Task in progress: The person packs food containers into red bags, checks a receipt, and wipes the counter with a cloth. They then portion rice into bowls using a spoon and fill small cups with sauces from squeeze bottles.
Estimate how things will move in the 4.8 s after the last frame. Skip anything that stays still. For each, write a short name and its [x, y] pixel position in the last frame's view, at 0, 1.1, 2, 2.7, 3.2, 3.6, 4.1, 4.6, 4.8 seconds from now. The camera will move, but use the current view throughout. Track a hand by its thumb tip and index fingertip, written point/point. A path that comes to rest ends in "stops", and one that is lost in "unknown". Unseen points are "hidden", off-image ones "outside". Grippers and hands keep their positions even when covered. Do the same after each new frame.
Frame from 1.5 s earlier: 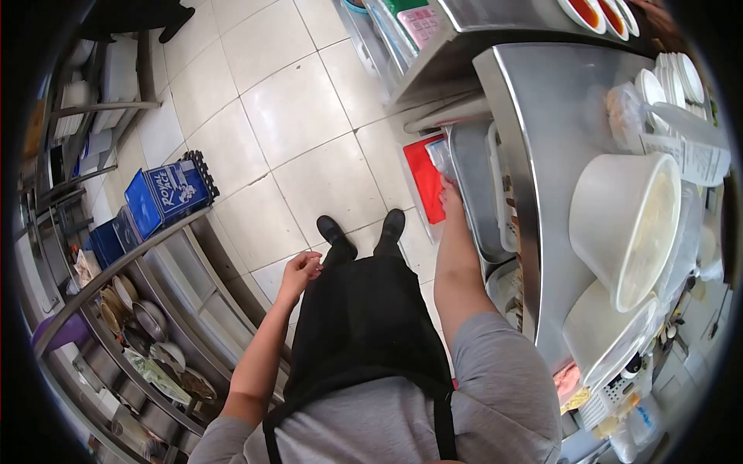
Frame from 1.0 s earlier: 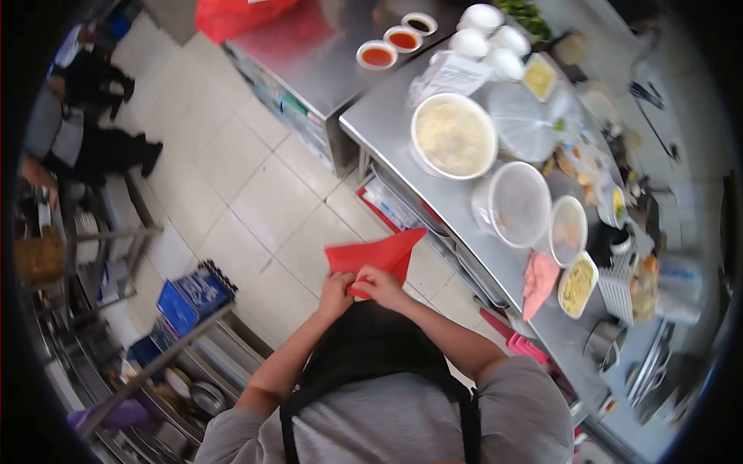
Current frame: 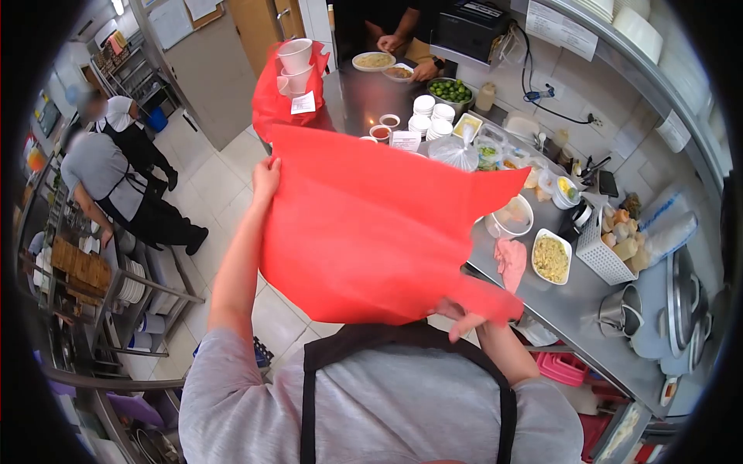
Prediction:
red tote bag: [369, 226] [386, 257] [356, 252] [350, 296] [304, 267] [315, 253] [313, 260] [309, 253] [293, 238]
left hand: [279, 156]/[276, 157] [293, 262]/[294, 251] [285, 249]/[281, 234] [289, 288]/[297, 281] [282, 257]/[289, 248] [288, 243]/[296, 235] [288, 249]/[295, 238] [283, 242]/[291, 230] [269, 224]/[276, 209]
right hand: [442, 319]/[421, 289] [470, 251]/[468, 245] [391, 247]/[387, 241] [374, 234]/[373, 226] [404, 201]/[410, 181] [414, 208]/[417, 186] [413, 208]/[420, 187] [452, 145]/[468, 143] [465, 142]/[473, 144]

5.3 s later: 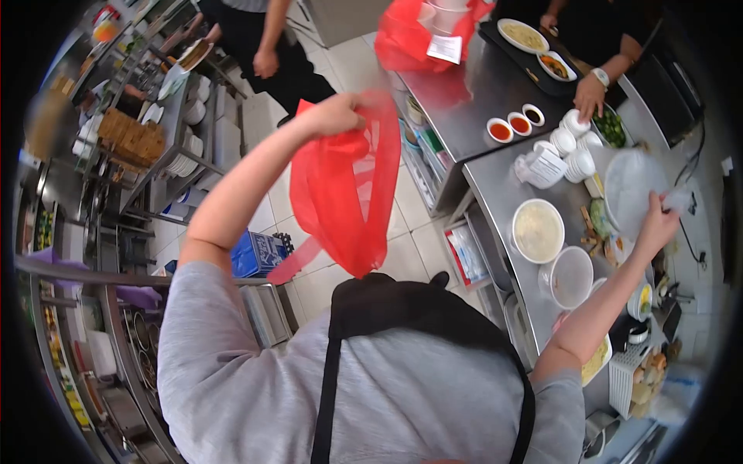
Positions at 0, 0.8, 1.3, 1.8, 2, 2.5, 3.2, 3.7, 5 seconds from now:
red tote bag: [346, 186] [438, 101] [451, 88] [618, 102] [627, 139] [568, 184] [578, 90] [448, 61] [460, 70]
knotted clear bag holding a container: [636, 191] [418, 189] [432, 146] [625, 162] [666, 220] [628, 142] [625, 115] [491, 54] [491, 54]
paper receipt attached to a small plastic bag: [542, 168] [542, 168] [542, 168] [542, 168] [542, 168] [542, 168] [542, 168] [542, 168] [518, 182]
left hand: [358, 121]/[380, 101] [541, 169]/[546, 159] [553, 119]/[551, 121] unknown
right hand: [651, 188]/[655, 194] [444, 157]/[463, 143] [450, 112]/[463, 89] [652, 149]/[658, 137] [691, 216]/[699, 206] [661, 165]/[671, 167] [623, 128]/[627, 124] [507, 50]/[504, 46] [576, 210]/[581, 206]

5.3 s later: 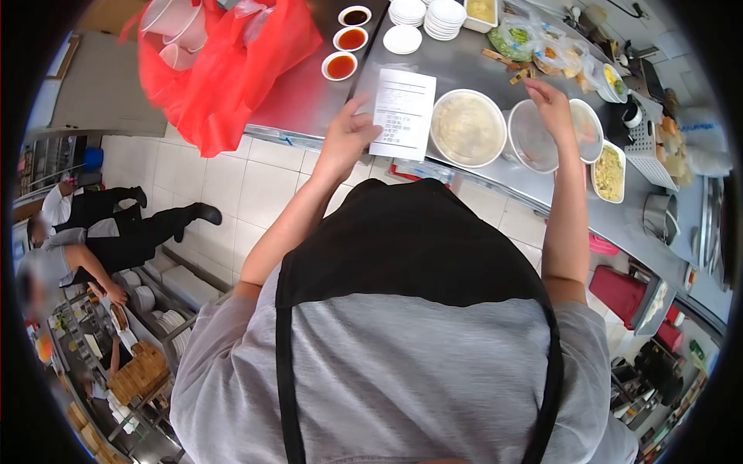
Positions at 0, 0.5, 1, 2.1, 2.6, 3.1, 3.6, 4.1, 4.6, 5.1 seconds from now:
lidded white tub of orange-pink food: [585, 130] [580, 131] [582, 20] [255, 13] stops
large lidded white tub of pale food: [468, 128] [468, 128] [468, 128] [468, 128] [468, 128] [468, 128] [469, 127] [488, 81] [218, 19] [229, 49]
paper receipt attached to a small plastic bag: [403, 114] [403, 110] [402, 115] hidden [414, 97] [414, 100] [410, 101] [406, 99] [419, 99] [419, 99]
right hand: [533, 86]/[530, 78] [597, 159]/[596, 158] [601, 57]/[598, 47] unknown

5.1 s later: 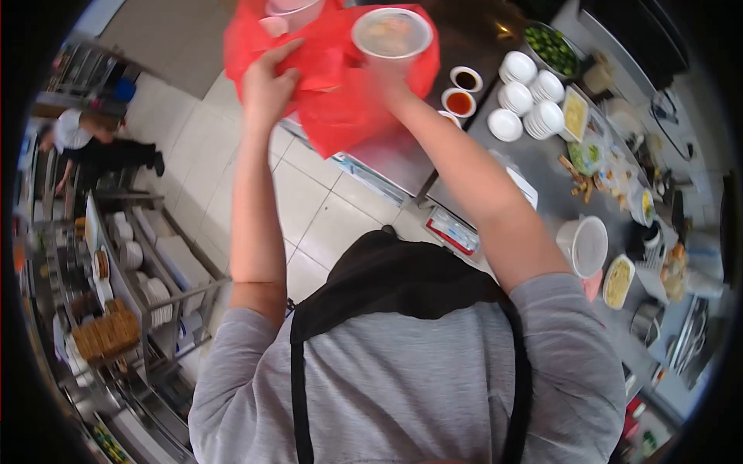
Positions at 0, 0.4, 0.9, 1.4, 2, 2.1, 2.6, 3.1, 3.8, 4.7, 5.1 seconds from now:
large lidded white tub of pale food: [361, 66] [351, 86] stops
white tub with translucent lid: [584, 246] [584, 246] [584, 243] [613, 268] [582, 336] [578, 355] [576, 454] outside [607, 440] [680, 319] [575, 80]
left hand: [289, 71]/[296, 41] [337, 97]/[338, 72] [501, 207]/[502, 175] [541, 240]/[547, 226] [588, 333]/[596, 311] [589, 349]/[591, 337] [583, 339]/[605, 325] [533, 271]/[558, 259] [562, 273]/[565, 264] [542, 291]/[561, 272] [341, 79]/[321, 65]
right hand: [355, 66]/[359, 70] [616, 170]/[615, 161] [597, 269]/[597, 259] [617, 303]/[624, 291] [572, 380]/[586, 373] [566, 402]/[576, 387] outside/[571, 459] outside [595, 463]/[602, 446] [673, 353]/[680, 317] [606, 138]/[569, 88]

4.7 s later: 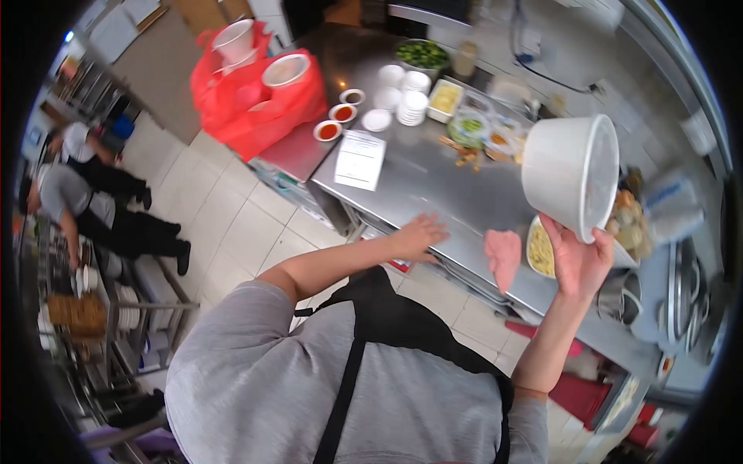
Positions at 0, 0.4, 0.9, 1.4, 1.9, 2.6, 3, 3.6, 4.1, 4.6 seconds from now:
white tub with translucent lid: [571, 175] [293, 39] [253, 93] stops
paper receipt attached to a small plastic bag: [360, 159] [360, 159] [360, 159] [360, 159] [363, 154] [364, 158] [365, 156] [370, 157] [374, 157] [382, 178]
left hand: [427, 250]/[442, 226] [236, 91]/[229, 86] [219, 91]/[221, 76] [322, 155]/[323, 142] [340, 154]/[345, 155] [342, 154]/[348, 158] [341, 156]/[347, 160] [346, 160]/[351, 165] [346, 161]/[345, 159] [301, 105]/[288, 89]
right hand: [599, 230]/[583, 185] [319, 52]/[315, 47] [263, 100]/[263, 93] [386, 130]/[394, 132] [367, 163]/[368, 169] [370, 169]/[371, 174] [370, 167]/[370, 173] [383, 163]/[380, 171] [377, 136]/[370, 128] [374, 143]/[362, 140]

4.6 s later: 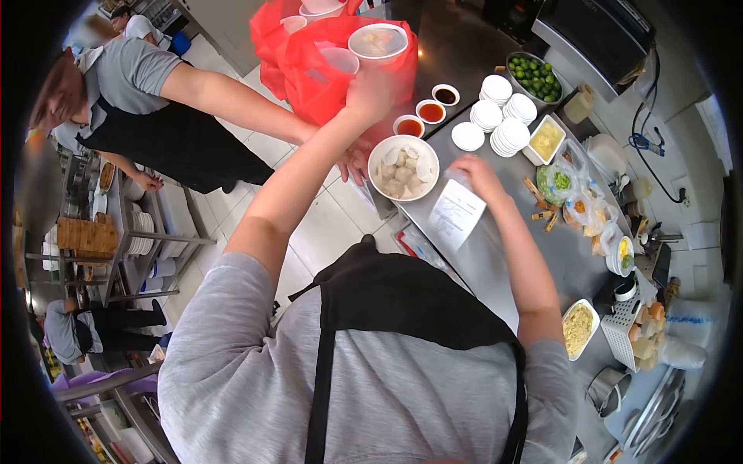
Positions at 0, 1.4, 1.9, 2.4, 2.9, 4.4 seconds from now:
left hand: [389, 97]/[379, 72] [298, 133]/[299, 135] [299, 94]/[302, 96] [281, 125]/[282, 123] [280, 124]/[281, 122] [265, 107]/[283, 110]
right hand: [462, 172]/[450, 164] [451, 71]/[458, 69] [394, 59]/[397, 56] [266, 124]/[269, 122] [273, 120]/[276, 116] [275, 122]/[276, 117]

